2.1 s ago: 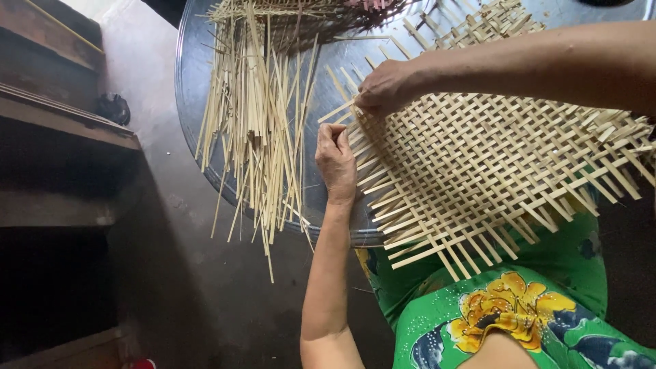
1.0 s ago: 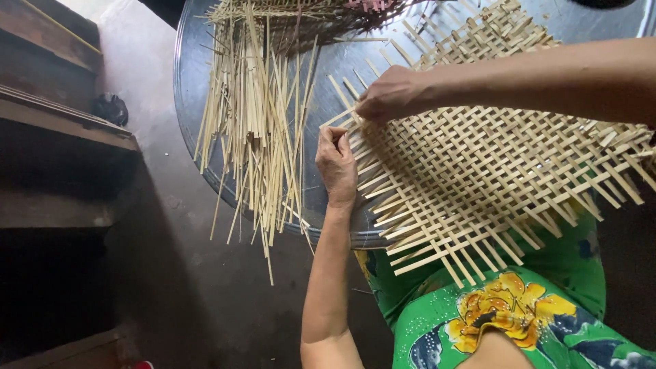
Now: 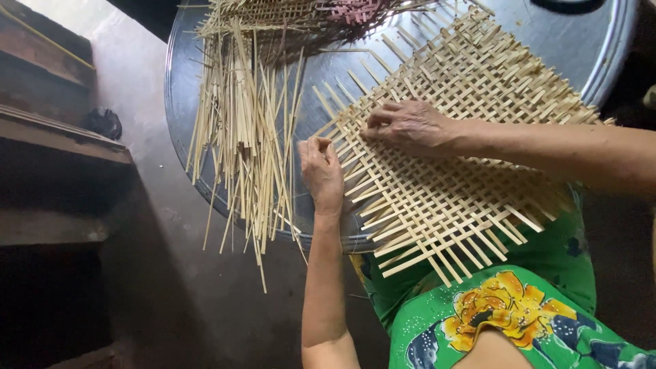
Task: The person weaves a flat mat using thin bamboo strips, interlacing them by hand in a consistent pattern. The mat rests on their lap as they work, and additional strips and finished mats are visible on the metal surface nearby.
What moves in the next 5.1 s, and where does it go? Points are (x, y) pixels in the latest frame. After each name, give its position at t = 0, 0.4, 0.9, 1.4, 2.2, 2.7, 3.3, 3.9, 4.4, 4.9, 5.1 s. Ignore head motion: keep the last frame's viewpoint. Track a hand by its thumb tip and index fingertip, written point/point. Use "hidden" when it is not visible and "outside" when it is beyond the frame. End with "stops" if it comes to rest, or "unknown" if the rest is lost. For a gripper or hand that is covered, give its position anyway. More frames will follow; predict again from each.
square woven bamboo mat: (463, 141) (465, 142) (464, 146) (459, 137) (463, 138) (461, 143) (455, 141) (455, 140) (468, 143) (476, 143) (478, 145)
left hand: (329, 145)/(328, 142) (361, 100)/(347, 102) (361, 104)/(354, 112) (332, 104)/(322, 114) (354, 112)/(345, 120) (352, 115)/(348, 122) (313, 93)/(310, 93) (361, 113)/(358, 103) (362, 99)/(355, 104) stops
right hand: (387, 136)/(369, 137) (383, 137)/(366, 125) (378, 143)/(368, 132) (376, 141)/(368, 132) (379, 138)/(367, 125) (379, 141)/(376, 135) (405, 90)/(392, 91) (383, 105)/(374, 112) (383, 112)/(384, 122) (392, 121)/(391, 118) (386, 118)/(390, 116)

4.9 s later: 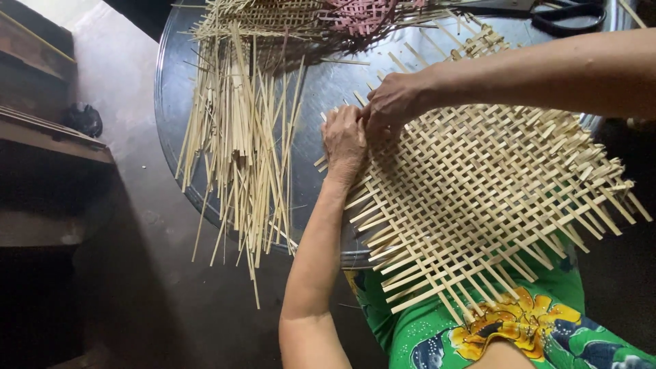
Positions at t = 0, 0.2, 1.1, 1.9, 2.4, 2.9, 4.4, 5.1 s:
left hand: (364, 118)/(358, 120) (363, 119)/(358, 120) (367, 113)/(361, 118) (371, 113)/(362, 119) (370, 113)/(362, 118) (368, 116)/(369, 106) (373, 117)/(374, 109) (378, 116)/(379, 108)
right hand: (393, 139)/(392, 136) (387, 135)/(390, 133) (391, 127)/(402, 128) (392, 131)/(399, 135) (422, 132)/(401, 135) (421, 113)/(409, 105) (403, 121)/(387, 125) (409, 126)/(409, 126)

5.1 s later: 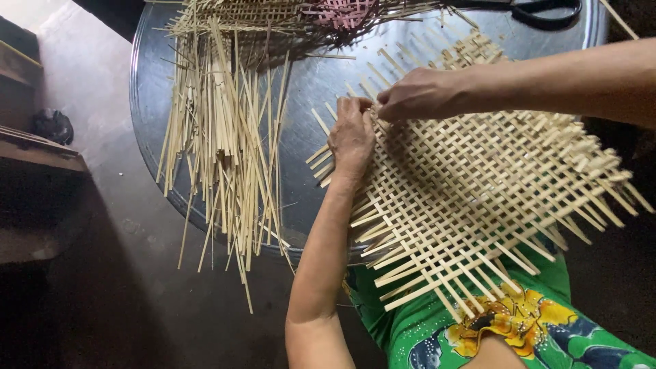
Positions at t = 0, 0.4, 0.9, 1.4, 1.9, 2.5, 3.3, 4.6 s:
square woven bamboo mat: (469, 167) (464, 171) (461, 171) (462, 172) (464, 174) (464, 172) (461, 172) (457, 172)
right hand: (399, 124)/(399, 125) (422, 122)/(402, 124) (419, 111)/(402, 114) (410, 115)/(399, 115) (414, 115)/(397, 119) (416, 116)/(401, 117) (409, 113)/(406, 107) (407, 112)/(394, 93)

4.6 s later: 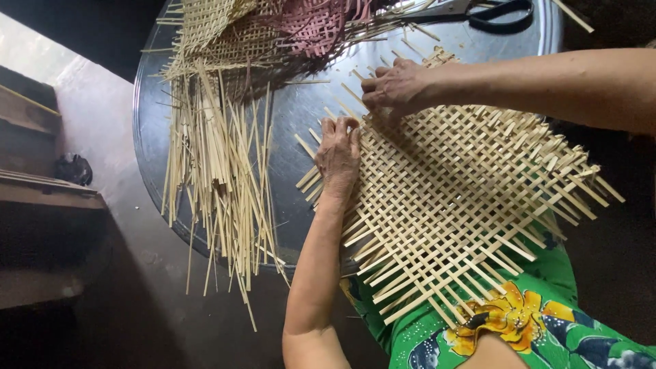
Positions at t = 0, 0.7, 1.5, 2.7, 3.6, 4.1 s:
square woven bamboo mat: (447, 178) (447, 180) (435, 174) (428, 181) stops
left hand: (358, 127)/(355, 125) (358, 128)/(354, 126) (362, 117)/(351, 117) (386, 104)/(391, 87) (380, 110)/(390, 91) (393, 103)/(398, 88)
right hand: (391, 124)/(377, 108) (410, 122)/(404, 120) (440, 73)/(426, 58) (408, 108)/(392, 107) (409, 104)/(389, 111) (412, 109)/(398, 104)

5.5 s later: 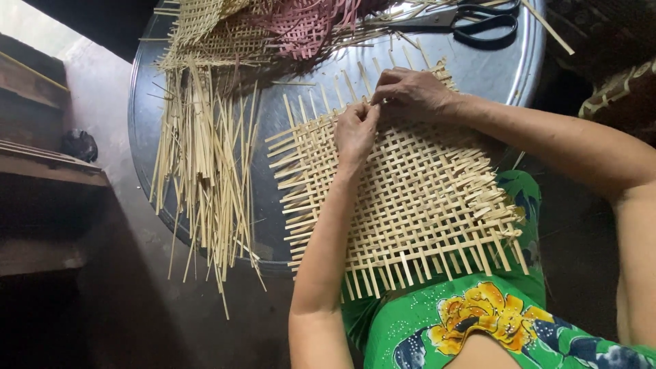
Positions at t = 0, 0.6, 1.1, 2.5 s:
square woven bamboo mat: (395, 181) (352, 171) (336, 166) (340, 165)
left hand: (375, 108)/(374, 118) (371, 103)/(363, 105) (363, 126)/(360, 123) (364, 129)/(357, 125)
right hand: (379, 109)/(373, 99) (372, 104)/(370, 97) (374, 121)/(373, 117) (379, 126)/(386, 118)

